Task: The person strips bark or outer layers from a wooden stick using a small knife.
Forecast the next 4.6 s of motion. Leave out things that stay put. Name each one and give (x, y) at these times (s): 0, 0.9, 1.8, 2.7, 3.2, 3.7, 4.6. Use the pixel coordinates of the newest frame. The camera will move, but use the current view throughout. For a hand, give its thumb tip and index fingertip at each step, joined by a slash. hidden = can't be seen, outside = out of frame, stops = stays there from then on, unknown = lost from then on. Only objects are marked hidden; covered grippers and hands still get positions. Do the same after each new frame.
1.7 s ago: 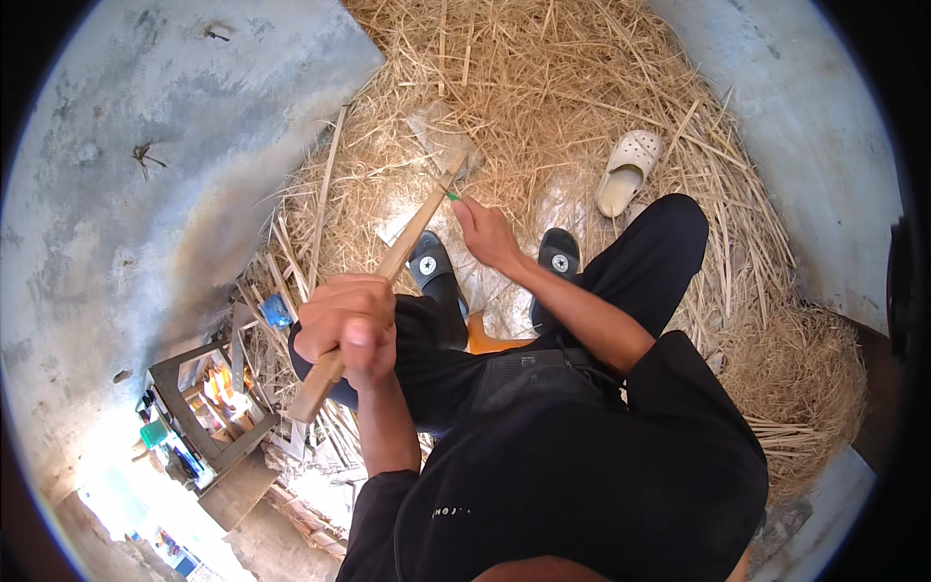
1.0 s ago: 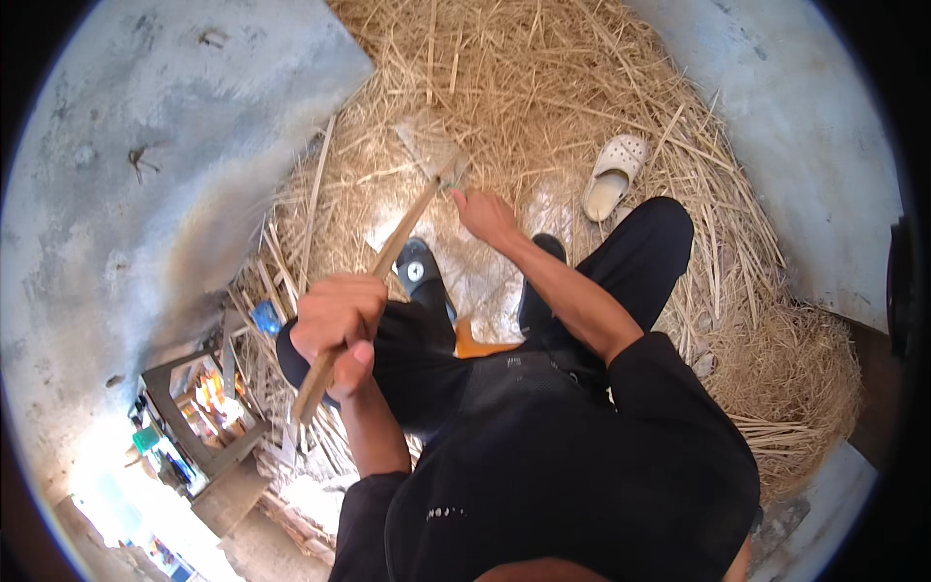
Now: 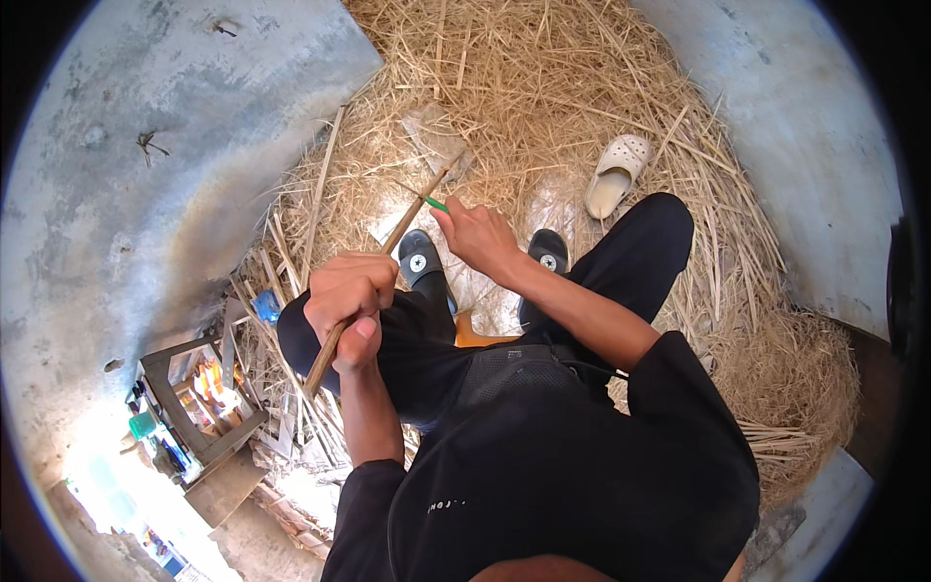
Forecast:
long flat wooden stick: (388, 247) (400, 243) (413, 238) (373, 234) (410, 250) (394, 250) (403, 251)
small green-handled knife: (435, 204) (454, 210) (471, 191) (445, 216) (467, 198) (437, 225) (473, 200)
left hand: (375, 329)/(364, 319) (396, 326)/(376, 313) (412, 329)/(393, 314) (371, 273)/(356, 244) (440, 298)/(404, 286) (428, 287)/(392, 273) (433, 293)/(399, 268)
right hand: (444, 212)/(457, 214) (458, 222)/(465, 236) (476, 198)/(490, 215) (458, 220)/(469, 230) (470, 204)/(486, 223) (446, 232)/(456, 252) (468, 202)/(479, 221)

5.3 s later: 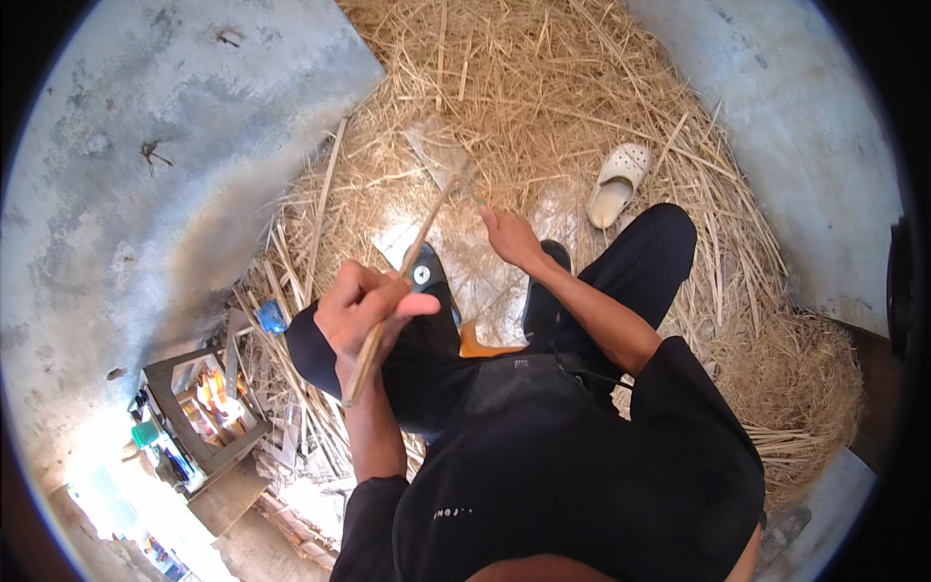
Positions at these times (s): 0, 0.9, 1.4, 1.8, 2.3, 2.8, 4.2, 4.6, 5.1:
small green-handled knife: (482, 207) (444, 233) (446, 225) (462, 215) (472, 213) (449, 229) (454, 222) (446, 232) (454, 207)
left hand: (443, 297)/(407, 276) (445, 314)/(412, 291) (431, 289)/(389, 286) (446, 303)/(400, 302) (451, 302)/(405, 296) (407, 260)/(378, 286) (427, 271)/(394, 294) (410, 260)/(383, 287) (405, 257)/(381, 289)
right hand: (481, 209)/(492, 225) (449, 234)/(465, 253) (457, 229)/(470, 253) (460, 221)/(482, 247) (471, 221)/(492, 250) (456, 242)/(463, 260) (458, 231)/(473, 243) (449, 241)/(464, 258) (456, 217)/(473, 235)

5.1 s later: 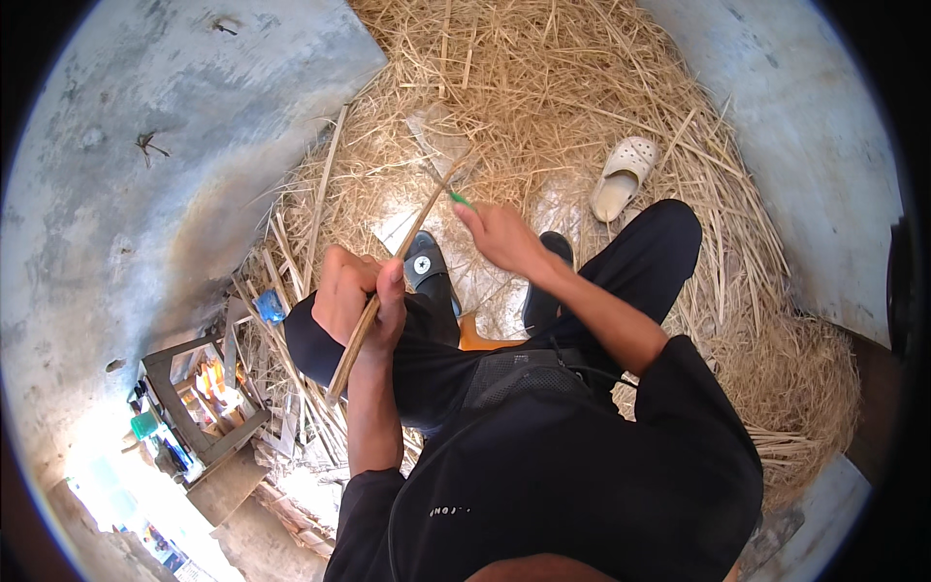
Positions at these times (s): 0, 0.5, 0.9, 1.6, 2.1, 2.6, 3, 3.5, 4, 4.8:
long flat wooden stick: (400, 252) (414, 261) (404, 264) (406, 261) (412, 260) (418, 264) (406, 257) (399, 257) (416, 260) (404, 257)
small green-handled knife: (457, 198) (469, 194) (441, 226) (478, 233) (459, 228) (458, 226) (448, 232) (455, 193) (484, 188) (440, 225)
left hand: (406, 252)/(380, 284) (421, 260)/(392, 285) (421, 262)/(390, 287) (450, 296)/(410, 276) (457, 333)/(413, 289) (468, 324)/(416, 292) (441, 293)/(388, 289) (426, 267)/(379, 279) (455, 282)/(399, 285) (420, 264)/(377, 281)
right hand: (459, 209)/(476, 227) (467, 200)/(485, 220) (440, 240)/(458, 256) (482, 244)/(499, 255) (465, 235)/(482, 246) (459, 240)/(474, 255) (449, 240)/(461, 252) (455, 201)/(474, 215) (484, 191)/(503, 214) (444, 227)/(458, 254)

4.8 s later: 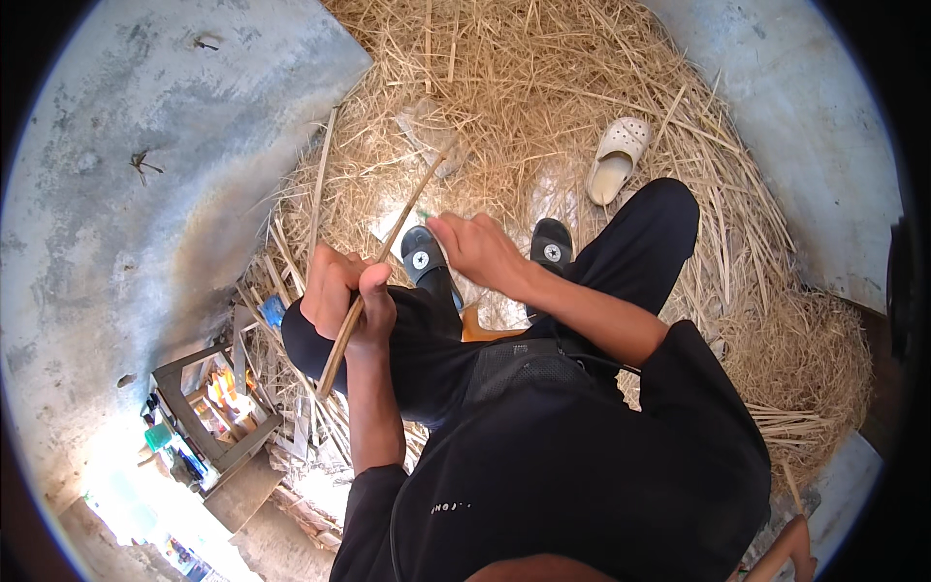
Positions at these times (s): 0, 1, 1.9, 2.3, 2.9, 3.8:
long flat wooden stick: (384, 250) (382, 253) (365, 253) (375, 253) (374, 251) (365, 256)
small green-handled knife: (429, 218) (431, 201) (416, 188) (425, 179) (421, 199) (431, 169)
left hand: (398, 255)/(361, 276) (394, 251)/(367, 273) (330, 246)/(343, 271) (356, 247)/(356, 275) (359, 236)/(352, 268) (337, 234)/(337, 275)
right hand: (432, 220)/(449, 246) (435, 210)/(451, 226) (422, 196)/(440, 213) (435, 192)/(459, 213) (427, 208)/(448, 227) (433, 178)/(446, 197)

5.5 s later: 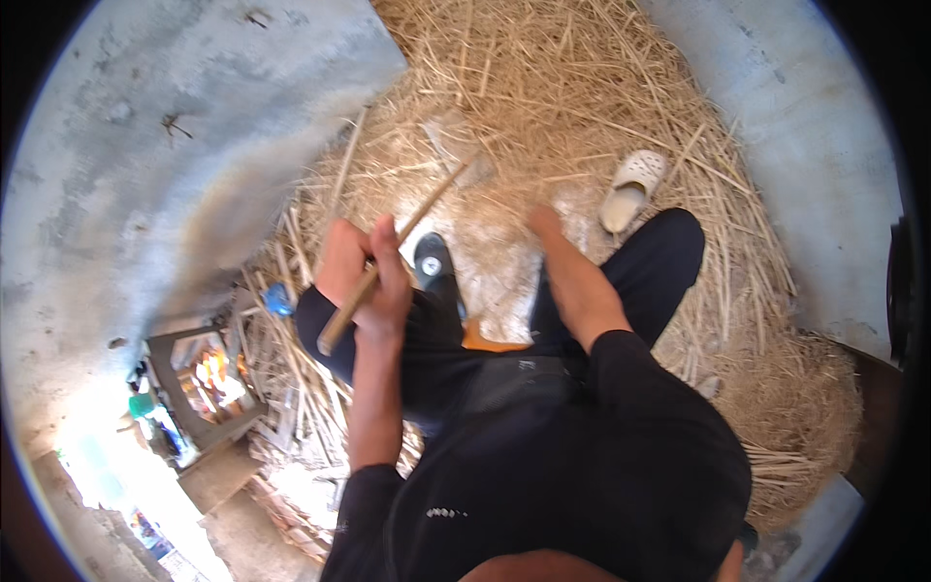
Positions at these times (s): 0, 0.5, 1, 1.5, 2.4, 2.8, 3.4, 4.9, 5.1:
long flat wooden stick: (403, 236) (386, 242) (381, 246) (398, 243) (393, 242) (404, 253) (401, 247) (379, 244) (368, 239)
small green-handled knife: hidden (464, 179) (423, 226) (438, 216) (489, 198) (463, 212) (469, 205) (447, 212) (443, 209)
left hand: (392, 207)/(384, 254) (361, 228)/(356, 274) (364, 226)/(355, 270) (412, 245)/(373, 273) (396, 242)/(367, 276) (442, 284)/(390, 286) (438, 265)/(392, 268) (346, 232)/(360, 253) (354, 236)/(353, 242)
right hand: (529, 206)/(531, 206) (460, 180)/(470, 185) (431, 229)/(440, 235) (440, 225)/(455, 230) (486, 204)/(494, 208) (459, 223)/(471, 230) (472, 216)/(487, 221) (444, 226)/(455, 232) (445, 218)/(456, 228)

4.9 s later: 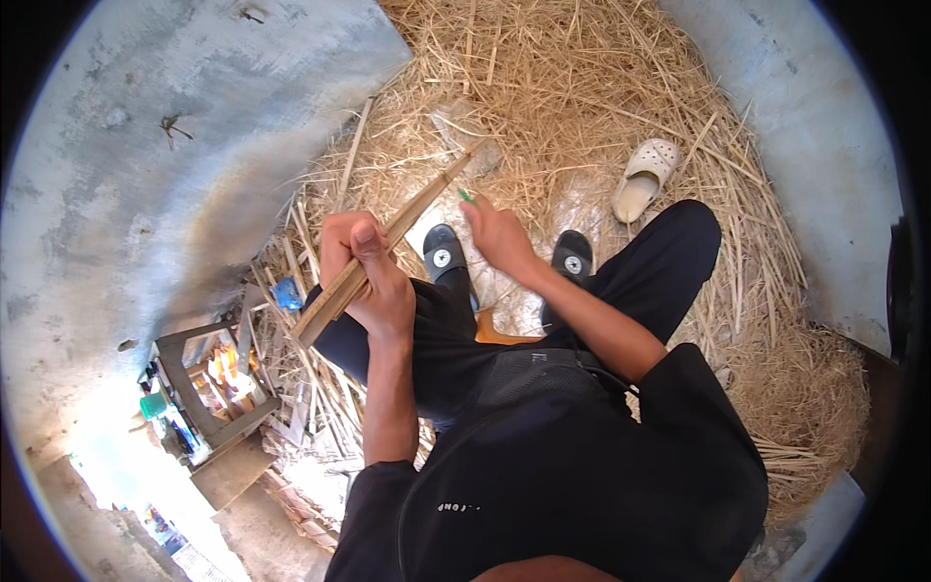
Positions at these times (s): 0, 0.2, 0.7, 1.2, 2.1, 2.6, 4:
long flat wooden stick: (396, 233) (383, 227) (396, 236) (406, 230) (400, 168) (376, 243) (386, 235)
small green-handled knife: (465, 196) (462, 194) (455, 226) (472, 207) (499, 133) (454, 201) (503, 194)
left hand: (360, 219)/(375, 241) (368, 224)/(367, 229) (409, 216)/(384, 249) (396, 200)/(383, 254) (418, 121)/(397, 158) (373, 189)/(370, 242) (338, 220)/(354, 258)
right hand: (463, 211)/(474, 217) (464, 203)/(475, 214) (459, 238)/(464, 231) (474, 218)/(481, 220) (503, 149)/(510, 164) (463, 220)/(469, 233) (511, 204)/(519, 217)

